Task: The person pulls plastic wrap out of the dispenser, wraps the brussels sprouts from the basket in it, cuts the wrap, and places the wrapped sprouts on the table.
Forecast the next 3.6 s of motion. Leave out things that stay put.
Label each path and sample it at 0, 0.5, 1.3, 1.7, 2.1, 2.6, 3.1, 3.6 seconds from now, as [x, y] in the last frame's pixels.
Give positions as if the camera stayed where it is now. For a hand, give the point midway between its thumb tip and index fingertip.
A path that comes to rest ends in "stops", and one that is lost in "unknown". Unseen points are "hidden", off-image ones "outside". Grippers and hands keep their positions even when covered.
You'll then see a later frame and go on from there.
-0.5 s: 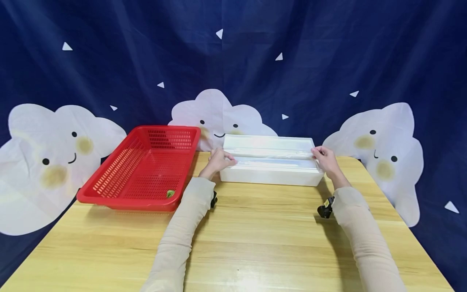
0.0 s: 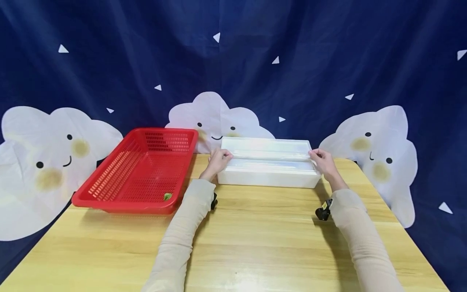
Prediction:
clear plastic wrap sheet: [271, 160] [270, 159] [269, 159] [268, 158] [271, 152] [272, 146] [274, 139] hidden
left hand: [231, 157] [232, 153] [229, 154] [229, 150] [229, 141] [228, 130] [228, 118] unknown
right hand: [310, 153] [309, 154] [306, 156] [307, 153] [311, 145] [316, 135] [321, 122] unknown

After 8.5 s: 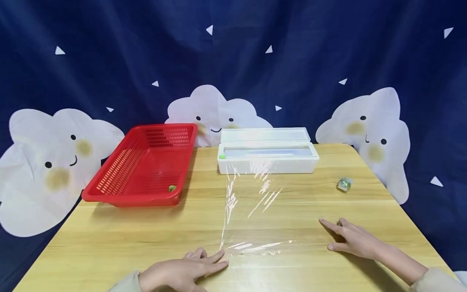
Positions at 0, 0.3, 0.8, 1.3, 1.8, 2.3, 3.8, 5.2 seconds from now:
green brussels sprout: [172, 188] [172, 188] [172, 188] [172, 188] [172, 188] [172, 188] [172, 185] [240, 188]
left hand: [220, 281] [213, 273] [225, 236] [200, 219] [165, 185] [160, 177] [172, 187] [237, 187]

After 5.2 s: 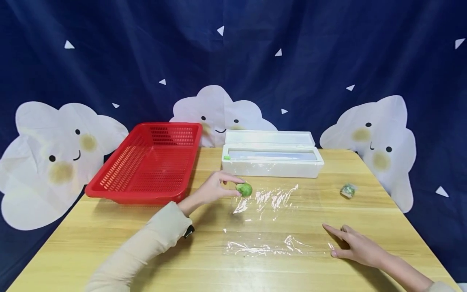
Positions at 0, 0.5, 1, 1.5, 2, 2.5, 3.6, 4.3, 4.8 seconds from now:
green brussels sprout: [245, 190] [269, 207] [278, 216] [277, 216] [276, 219] [278, 225] [272, 226] stops
left hand: [242, 189] [268, 207] [276, 217] [276, 218] [277, 222] [276, 228] [244, 234] [223, 254] [223, 246]
right hand: [326, 240] [326, 240] [326, 240] [326, 240] [326, 240] [326, 240] [327, 240] [332, 243] [334, 252]

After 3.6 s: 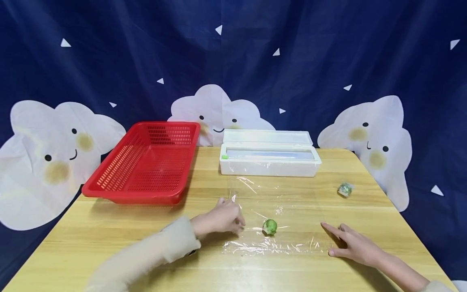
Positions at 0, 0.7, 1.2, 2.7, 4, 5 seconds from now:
clear plastic wrap sheet: [274, 213] [274, 213] [273, 210] [273, 201] stops
left hand: [242, 233] [221, 254] [221, 245] [222, 219] [223, 215] [263, 227]
right hand: [324, 239] [329, 241] [331, 250] [325, 227] [327, 224] [276, 220]

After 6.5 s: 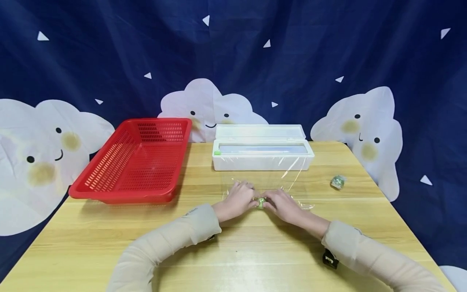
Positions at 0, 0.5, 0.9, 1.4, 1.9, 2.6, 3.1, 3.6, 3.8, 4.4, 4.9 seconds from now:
clear plastic wrap sheet: [263, 187] [263, 184] [262, 183] [264, 181] [264, 179] [262, 176] [260, 179] [251, 181] stops
green brussels sprout: [260, 203] [258, 199] [259, 197] [260, 191] [260, 188] stops
left hand: [258, 203] [254, 201] [256, 198] [254, 187] [254, 193] [247, 194] [242, 188] [215, 143] [218, 142] [220, 150] [219, 152]
right hand: [261, 203] [259, 198] [260, 198] [262, 191] [260, 187] [260, 184] [272, 185] [278, 176] [274, 173] [243, 162] [218, 152]

